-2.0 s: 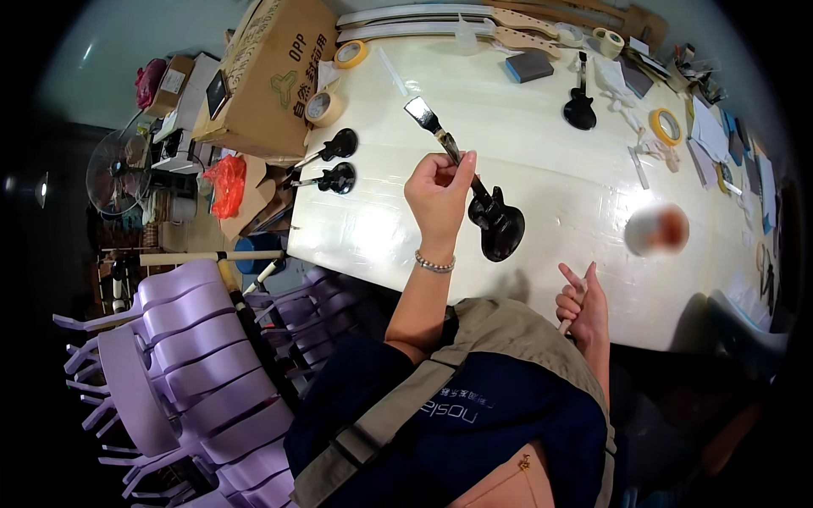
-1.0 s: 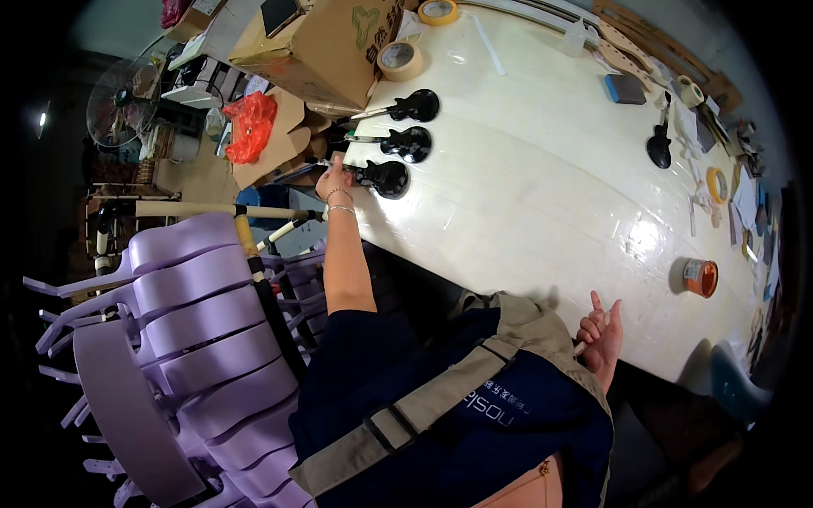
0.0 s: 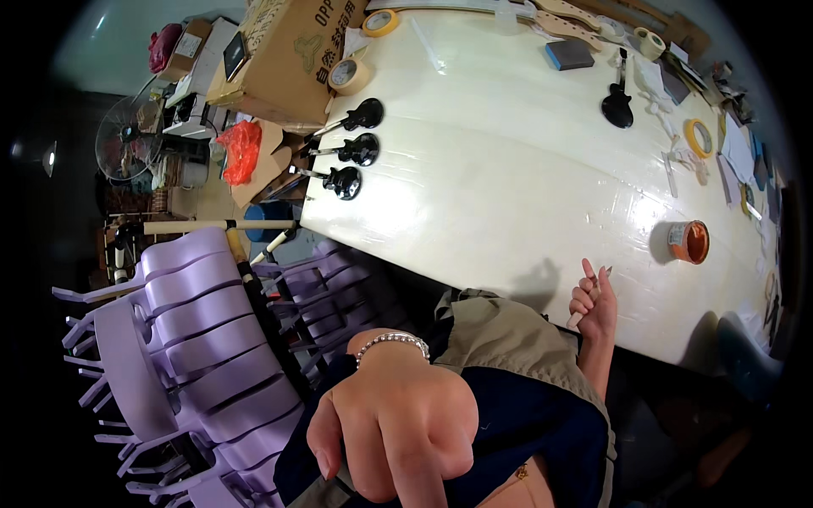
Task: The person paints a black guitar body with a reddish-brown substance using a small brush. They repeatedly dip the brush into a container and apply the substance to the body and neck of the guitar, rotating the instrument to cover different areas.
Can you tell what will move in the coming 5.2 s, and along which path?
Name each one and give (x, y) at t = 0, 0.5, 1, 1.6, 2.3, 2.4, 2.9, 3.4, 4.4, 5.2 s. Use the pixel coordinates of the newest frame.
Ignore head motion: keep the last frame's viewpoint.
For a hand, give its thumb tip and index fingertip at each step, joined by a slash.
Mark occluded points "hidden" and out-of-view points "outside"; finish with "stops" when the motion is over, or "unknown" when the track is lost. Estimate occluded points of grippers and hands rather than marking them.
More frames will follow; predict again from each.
miniature black guitar: (617, 104) (617, 104) (602, 102) (600, 142) (611, 286) (611, 289) (597, 279) (581, 257) (594, 255) (599, 271)
small metal spatula: (588, 298) (625, 292) (621, 289) (626, 284) (654, 332) (652, 331) (640, 327) (699, 248) (697, 250) (636, 301)
left hand: (337, 487)/(382, 483) (708, 433)/(659, 462) (615, 79)/(600, 71) (592, 100)/(591, 100) (613, 262)/(616, 247) (612, 265)/(614, 247) (614, 272)/(612, 235) (589, 235)/(583, 217) (608, 234)/(602, 207) (620, 238)/(617, 218)
right hand: (603, 269)/(584, 262) (633, 272)/(619, 264) (631, 270)/(619, 260) (623, 271)/(620, 262) (642, 320)/(645, 295) (636, 322)/(642, 297) (623, 317)/(628, 292) (701, 258)/(699, 256) (698, 253)/(700, 253) (635, 317)/(645, 305)

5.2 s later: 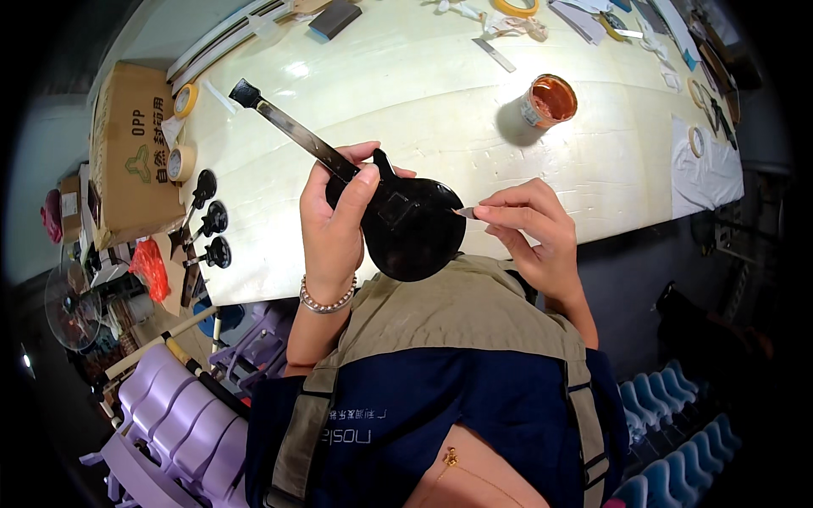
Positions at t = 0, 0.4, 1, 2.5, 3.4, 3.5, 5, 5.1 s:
miniature black guitar: (393, 212) (391, 213) (393, 211) (386, 195) (388, 167) (388, 167) (367, 142) (366, 141)
small metal spatula: (473, 212) (482, 212) (475, 220) (490, 199) (468, 215) (461, 211) hidden hidden
left hand: (370, 168)/(373, 147) (367, 167)/(370, 147) (370, 168)/(372, 145) (352, 156)/(356, 136) (344, 140)/(341, 132) (344, 141)/(340, 133) (328, 127)/(322, 123) (329, 127)/(322, 122)
right hand: (492, 228)/(480, 211) (513, 226)/(496, 208) (517, 227)/(497, 215) (510, 217)/(499, 195) (471, 231)/(465, 204) (465, 229)/(462, 203) (546, 113)/(545, 105) (545, 114)/(545, 105)

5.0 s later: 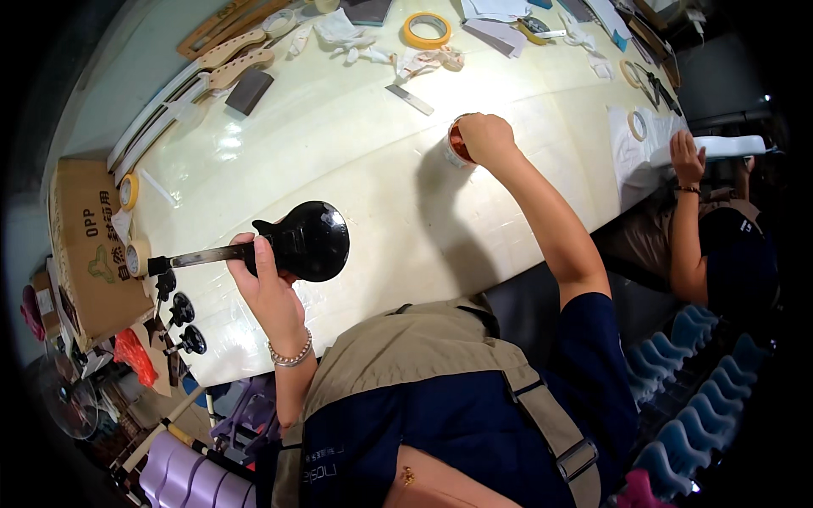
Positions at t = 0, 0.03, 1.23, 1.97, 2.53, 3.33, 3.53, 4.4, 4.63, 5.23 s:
miniature black guitar: (293, 244) (293, 243) (313, 242) (455, 228) (473, 208) (462, 223) (458, 227) (468, 219) stops
small metal spatula: hidden hidden (467, 190) hidden hidden hidden hidden hidden hidden (489, 150)
left hand: (254, 240)/(249, 232) (255, 240)/(249, 232) (287, 243)/(263, 231) (443, 218)/(441, 202) (455, 197)/(453, 184) (454, 220)/(450, 203) (458, 232)/(455, 219) (468, 225)/(462, 213) (465, 226)/(461, 215) (464, 218)/(456, 205)
right hand: (472, 149)/(470, 140) (471, 149)/(470, 140) (482, 189)/(479, 183) (462, 159)/(463, 149) (466, 184)/(468, 164) (472, 166)/(471, 165) (475, 164)/(469, 158) (483, 158)/(482, 156) (472, 163)/(473, 160) (500, 150)/(497, 146)

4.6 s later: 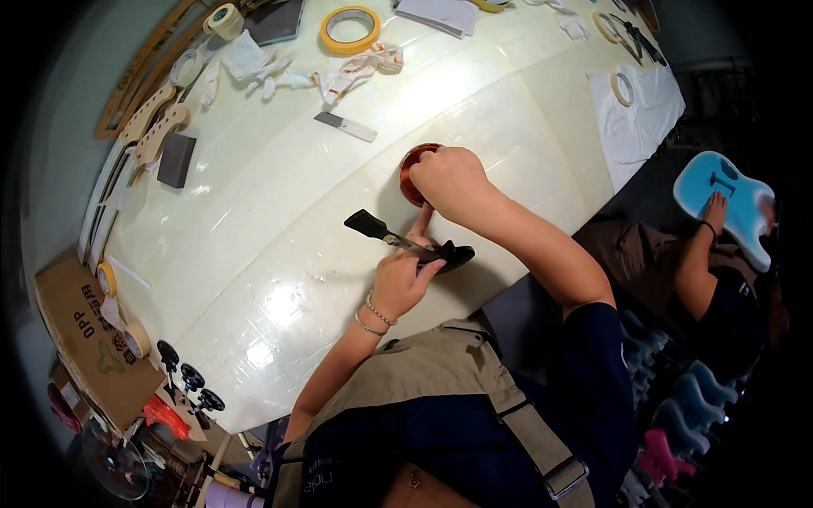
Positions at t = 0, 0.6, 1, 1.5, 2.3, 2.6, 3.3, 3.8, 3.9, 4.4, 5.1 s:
miniature black guitar: (438, 255) (435, 259) (334, 306) (326, 385) (311, 393) (308, 390) (304, 380) (302, 391) (303, 388) (309, 387) (329, 394)
small metal spatula: hidden (451, 178) (449, 301) (413, 373) (390, 385) (387, 389) (385, 369) (381, 377) (382, 380) (433, 351) (400, 340)
left hand: (437, 264)/(431, 251) (434, 263)/(421, 250) (310, 315)/(303, 278) (299, 402)/(280, 354) (283, 410)/(261, 361) (283, 405)/(260, 357) (277, 397)/(255, 351) (279, 408)/(249, 362) (277, 406)/(249, 359) (282, 405)/(254, 357) (267, 443)/(270, 370)
right hand: (434, 188)/(435, 185) (463, 176)/(460, 170) (459, 310)/(450, 296) (410, 380)/(409, 373) (421, 384)/(408, 392) (420, 386)/(406, 394) (406, 370)/(394, 376) (415, 373)/(399, 382) (415, 376)/(400, 385) (417, 364)/(404, 320) (381, 370)/(366, 309)

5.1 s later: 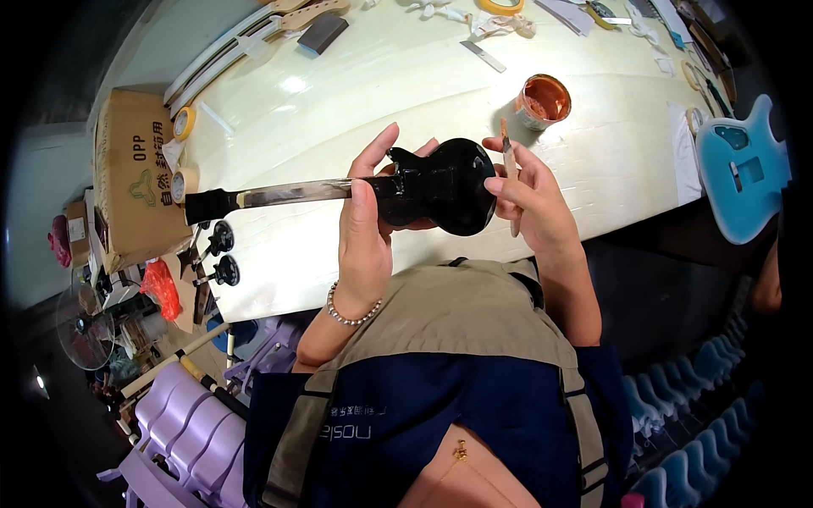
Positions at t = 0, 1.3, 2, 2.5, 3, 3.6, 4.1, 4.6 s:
miniature black guitar: (429, 188) (445, 179) (437, 148) (429, 141) (432, 144) (431, 138) stops
small metal spatula: (511, 171) (519, 151) (462, 195) (472, 190) (449, 220) (461, 191) (457, 202) (465, 185)
left hand: (351, 174)/(392, 129) (400, 180)/(407, 145) (399, 187)/(386, 141) (396, 184)/(377, 136) (400, 181)/(386, 134) (402, 177)/(387, 130) (400, 173)/(388, 128) (401, 175)/(381, 127)
right hand: (489, 185)/(484, 146) (508, 146)/(502, 120) (467, 216)/(467, 192) (492, 210)/(485, 190) (481, 228)/(472, 215) (482, 213)/(478, 195) (478, 219)/(474, 203) (483, 207)/(481, 190)

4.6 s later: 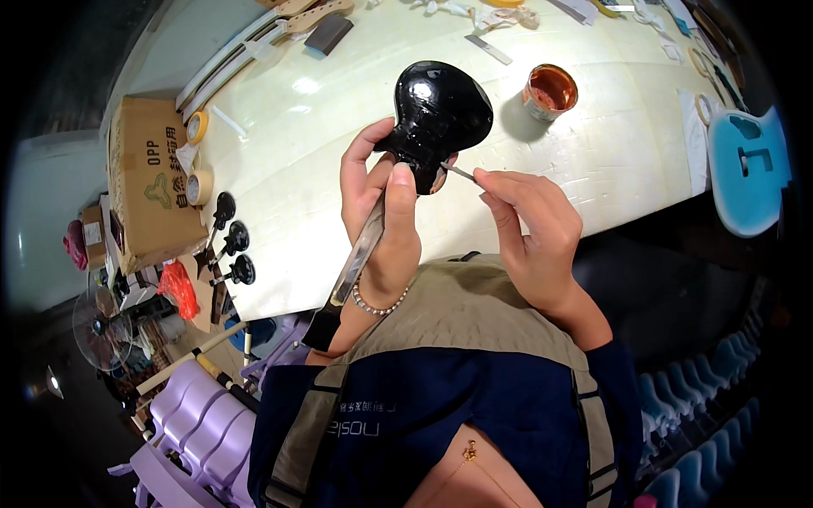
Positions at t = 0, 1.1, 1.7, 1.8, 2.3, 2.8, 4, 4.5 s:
miniature black guitar: (429, 126) (439, 135) (466, 179) (466, 180) (468, 186) (425, 187) (456, 197) (446, 208)
small metal spatula: (469, 177) (530, 186) (531, 147) (530, 147) (533, 159) (553, 174) (540, 213) (534, 151)
left hand: (402, 168)/(383, 122) (403, 174)/(389, 127) (431, 201)/(423, 149) (430, 201)/(418, 149) (421, 194)/(418, 154) (379, 131)/(398, 137) (409, 202)/(405, 166) (370, 159)/(393, 135)
right hand: (488, 198)/(485, 180) (539, 192)/(531, 172) (511, 166)/(502, 117) (510, 168)/(501, 118) (513, 181)/(509, 130) (573, 160)/(538, 136) (482, 217)/(545, 162) (548, 154)/(536, 142)

